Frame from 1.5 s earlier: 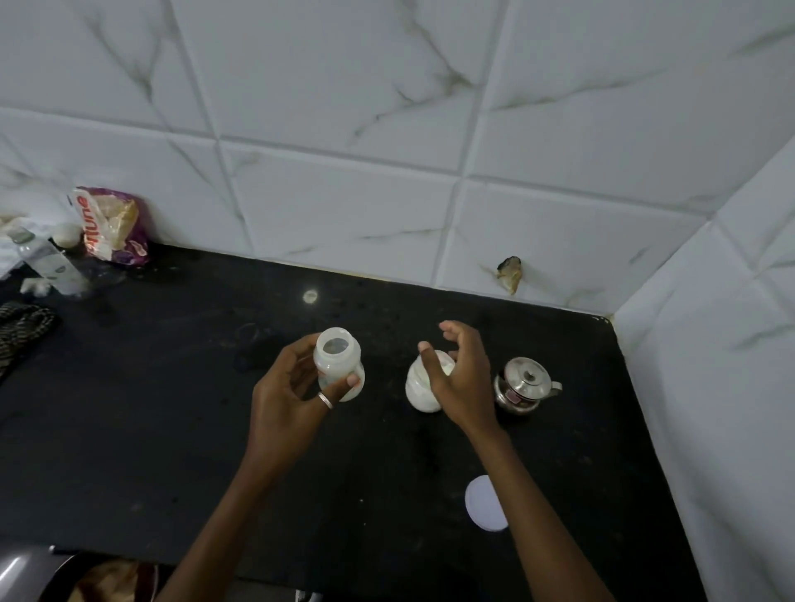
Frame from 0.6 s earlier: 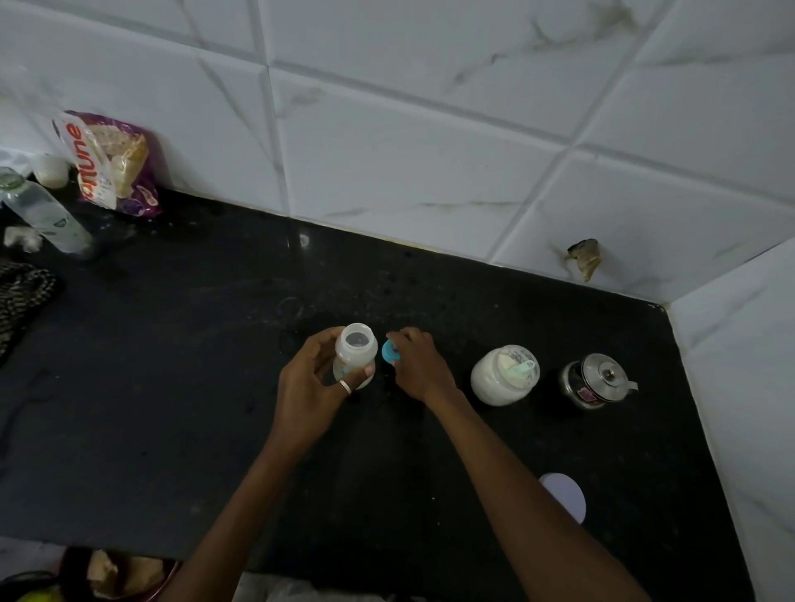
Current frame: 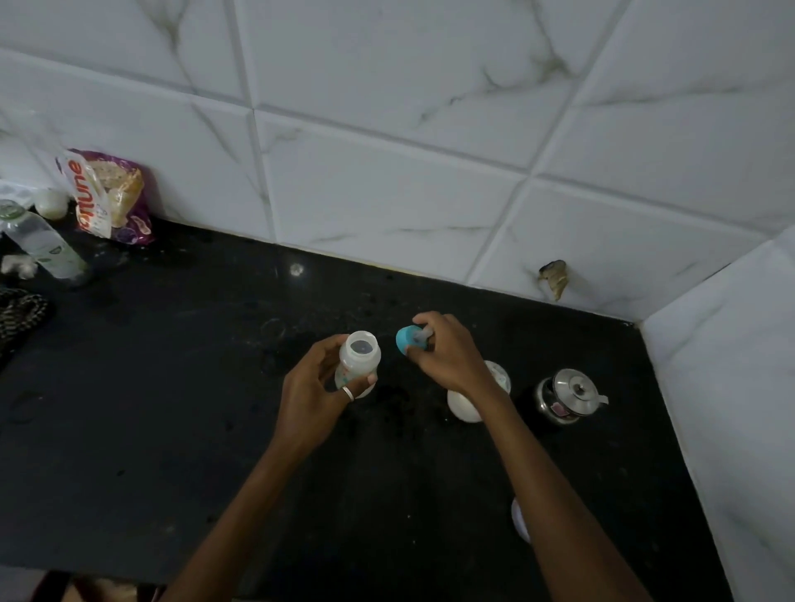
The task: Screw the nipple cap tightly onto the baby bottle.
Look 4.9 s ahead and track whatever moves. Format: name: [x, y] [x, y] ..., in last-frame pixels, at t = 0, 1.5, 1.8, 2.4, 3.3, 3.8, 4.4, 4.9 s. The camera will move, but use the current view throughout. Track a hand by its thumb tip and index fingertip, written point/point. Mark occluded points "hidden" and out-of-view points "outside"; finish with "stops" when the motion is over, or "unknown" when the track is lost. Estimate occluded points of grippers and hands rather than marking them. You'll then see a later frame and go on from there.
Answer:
clear baby bottle: [358, 364] [534, 261] [531, 263] [534, 260] [553, 242] [546, 248] [530, 247] [551, 250]
blue nipple cap: [412, 339] [590, 203] [578, 210] [582, 186] [634, 136] [589, 161] [597, 167] [622, 164]
left hand: [371, 382]/[351, 340] [570, 277]/[527, 208] [568, 275]/[525, 206] [584, 259]/[526, 194] [586, 252]/[548, 187] [585, 240]/[542, 175] [560, 241]/[523, 176] [589, 243]/[555, 174]
right hand: [410, 350]/[414, 320] [612, 210]/[556, 175] [594, 216]/[546, 180] [614, 203]/[605, 115] [633, 156]/[620, 90] [570, 183]/[591, 123] [553, 180]/[597, 144] [600, 174]/[610, 127]

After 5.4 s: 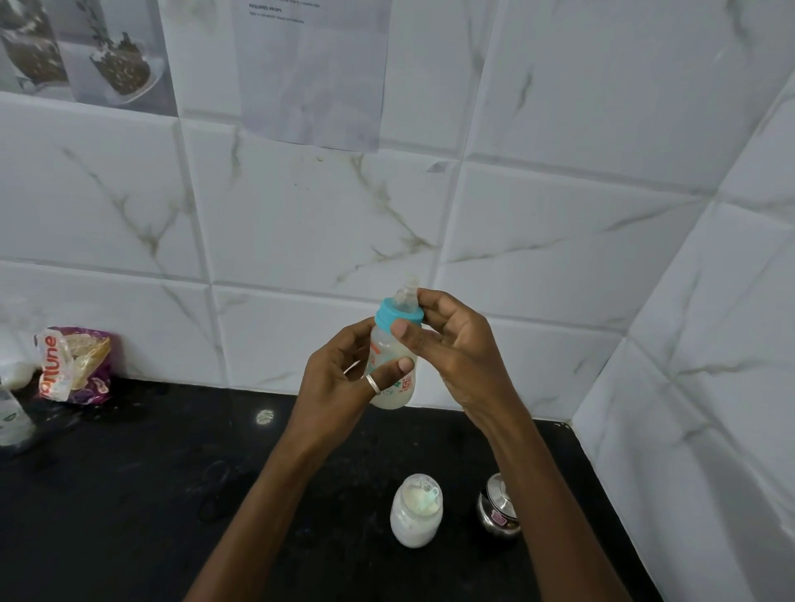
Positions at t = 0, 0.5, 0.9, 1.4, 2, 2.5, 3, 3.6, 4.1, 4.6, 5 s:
clear baby bottle: [391, 365] [386, 362] [392, 364] [395, 351] [395, 333] [405, 342] [410, 346] [407, 346] [404, 345] stops
blue nipple cap: [400, 312] [403, 313] [399, 309] [402, 291] [407, 280] [416, 284] [418, 284] [425, 300] [420, 291] [418, 294] [412, 296]
left hand: [404, 363]/[390, 319] [404, 359]/[381, 321] [400, 354]/[395, 324] [400, 327]/[409, 312] [417, 319]/[395, 290] [413, 327]/[414, 299] [411, 315]/[421, 304] [419, 334]/[416, 304] [413, 336]/[413, 303] [413, 339]/[412, 305] [410, 335]/[406, 303]
right hand: [397, 325]/[403, 297] [380, 321]/[409, 301] [410, 305]/[414, 275] [407, 293]/[397, 271] [397, 282]/[408, 264] [407, 288]/[396, 262] [416, 280]/[391, 260] [397, 291]/[417, 283] [428, 301]/[400, 280] [429, 306]/[397, 287] [416, 309]/[391, 288]

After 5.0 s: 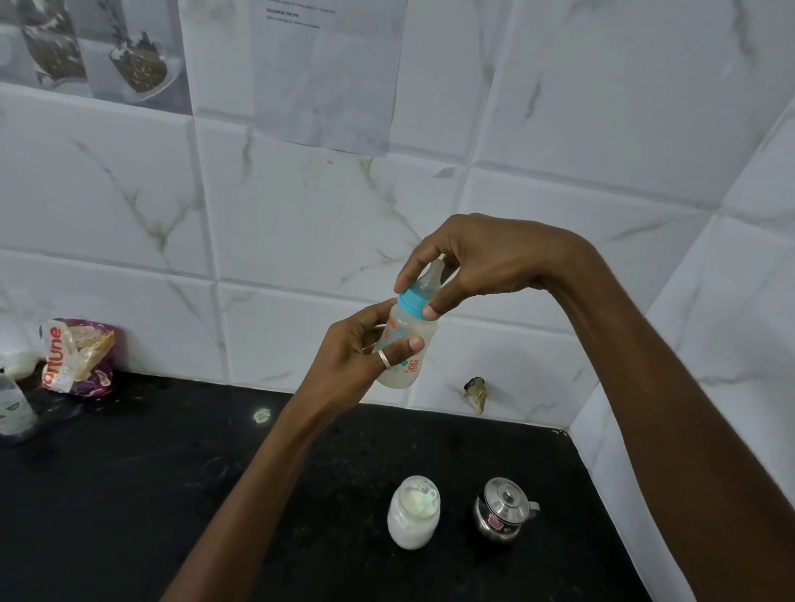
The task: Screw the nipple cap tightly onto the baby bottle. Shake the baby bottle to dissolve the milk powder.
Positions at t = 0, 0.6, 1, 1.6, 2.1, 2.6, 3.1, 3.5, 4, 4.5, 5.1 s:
clear baby bottle: [404, 348] [400, 347] [401, 347] [402, 346] [393, 343] [391, 335] [408, 337] [416, 329] [420, 335] [411, 345] [405, 359]
blue nipple cap: [419, 298] [414, 298] [416, 301] [415, 301] [404, 296] [401, 286] [416, 281] [431, 279] [436, 285] [426, 296] [425, 318]
left hand: [416, 337]/[412, 305] [411, 337]/[401, 303] [415, 340]/[405, 302] [414, 338]/[404, 301] [406, 335]/[398, 298] [408, 325]/[392, 292] [419, 314]/[419, 300] [439, 317]/[430, 291] [440, 323]/[439, 294] [430, 336]/[423, 301] [413, 367]/[411, 310]
right hand: [422, 311]/[398, 289] [402, 292]/[395, 275] [411, 301]/[400, 287] [422, 306]/[397, 287] [402, 301]/[391, 269] [384, 290]/[404, 269] [418, 284]/[404, 262] [421, 281]/[428, 260] [433, 290]/[429, 260] [410, 297]/[417, 271] [394, 339]/[401, 318]

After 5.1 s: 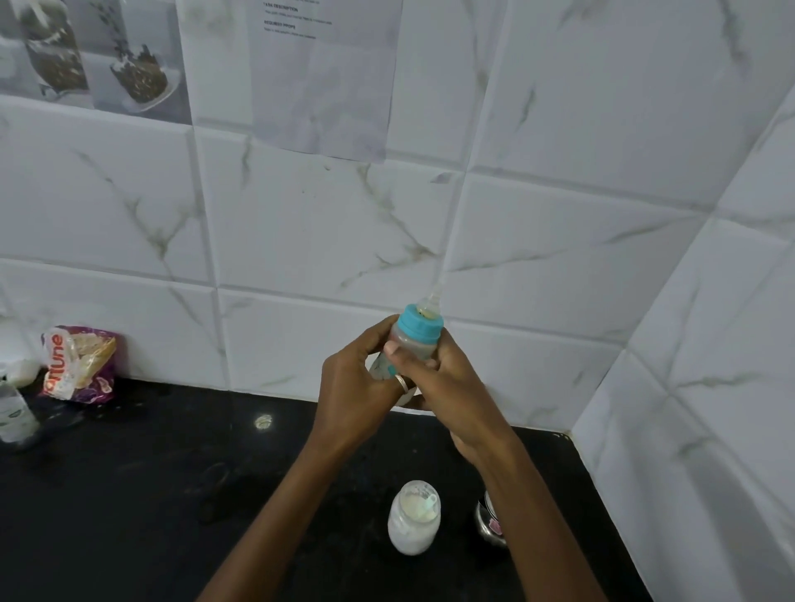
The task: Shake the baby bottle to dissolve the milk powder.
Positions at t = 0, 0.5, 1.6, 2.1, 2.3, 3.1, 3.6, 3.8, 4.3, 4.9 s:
clear baby bottle: [402, 362] [396, 378] [440, 340] [473, 345] [447, 370] [454, 366] [499, 361] [488, 373] [457, 397] [484, 374]
blue nipple cap: [421, 321] [418, 334] [483, 321] [524, 327] [490, 335] [493, 330] [555, 349] [542, 351] [490, 354] [525, 344]
left hand: [410, 370]/[407, 314] [339, 353]/[342, 334] [332, 320]/[343, 313] [347, 319]/[357, 312] [351, 322]/[361, 317] [366, 331]/[377, 324] [364, 341]/[374, 333] [366, 343]/[377, 337] stops
right hand: [390, 342]/[397, 322] [388, 366]/[399, 340] [436, 332]/[449, 316] [469, 330]/[482, 319] [454, 357]/[462, 329] [461, 348]/[464, 332] [497, 351]/[502, 336] [493, 358]/[499, 341] [459, 374]/[471, 353] [492, 361]/[494, 339]

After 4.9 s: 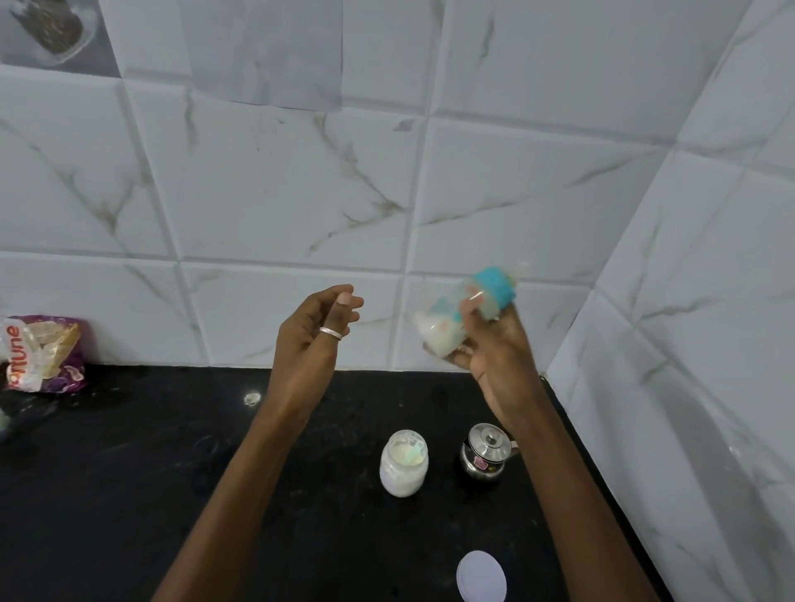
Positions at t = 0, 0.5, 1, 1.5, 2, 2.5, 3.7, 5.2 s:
clear baby bottle: [457, 319] [441, 344] [470, 323] [471, 337] [429, 373] [446, 363] [454, 375] [430, 376]
blue nipple cap: [496, 285] [470, 301] [517, 296] [517, 306] [462, 327] [486, 319] [495, 331] [461, 323]
left hand: [342, 295]/[353, 290] [346, 291]/[357, 286] [352, 300]/[362, 295] [356, 307]/[366, 300] [355, 312]/[363, 303] [352, 316]/[361, 306] [357, 320]/[363, 311] [351, 305]/[360, 295]
right hand: [464, 305]/[466, 285] [437, 325]/[449, 307] [472, 307]/[476, 295] [472, 314]/[474, 307] [433, 355]/[438, 327] [441, 344]/[452, 327] [456, 354]/[465, 331] [424, 353]/[441, 331]

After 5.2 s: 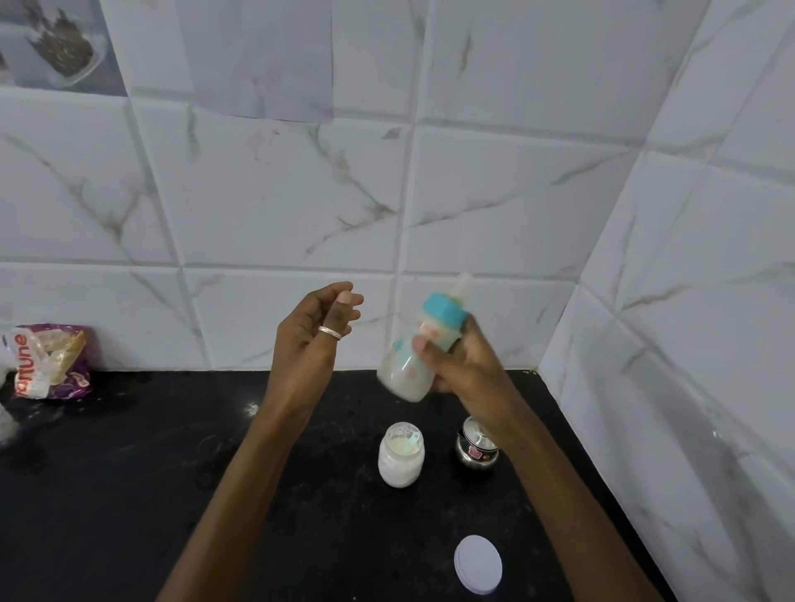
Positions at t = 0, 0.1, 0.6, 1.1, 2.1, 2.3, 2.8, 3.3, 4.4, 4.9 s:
clear baby bottle: [419, 357] [437, 348] [433, 350] [480, 305] [439, 342] [470, 319] [453, 331] [433, 351] [429, 348] [420, 356]
blue nipple cap: [445, 309] [464, 301] [464, 303] [526, 282] [469, 301] [511, 293] [485, 293] [459, 307] [457, 306] [445, 309]
left hand: [344, 294]/[352, 286] [345, 294]/[353, 285] [357, 292]/[363, 284] [357, 292]/[363, 285] [359, 289]/[366, 283] [360, 293]/[367, 287] [368, 297]/[373, 288] [366, 296]/[372, 288] [354, 292]/[362, 286] [356, 292]/[363, 285]
right hand: [412, 336]/[428, 318] [436, 322]/[442, 308] [434, 321]/[445, 309] [484, 284]/[485, 282] [435, 320]/[446, 305] [465, 297]/[472, 295] [449, 309]/[458, 297] [433, 328]/[437, 313] [429, 318]/[434, 312] [424, 325]/[433, 310]

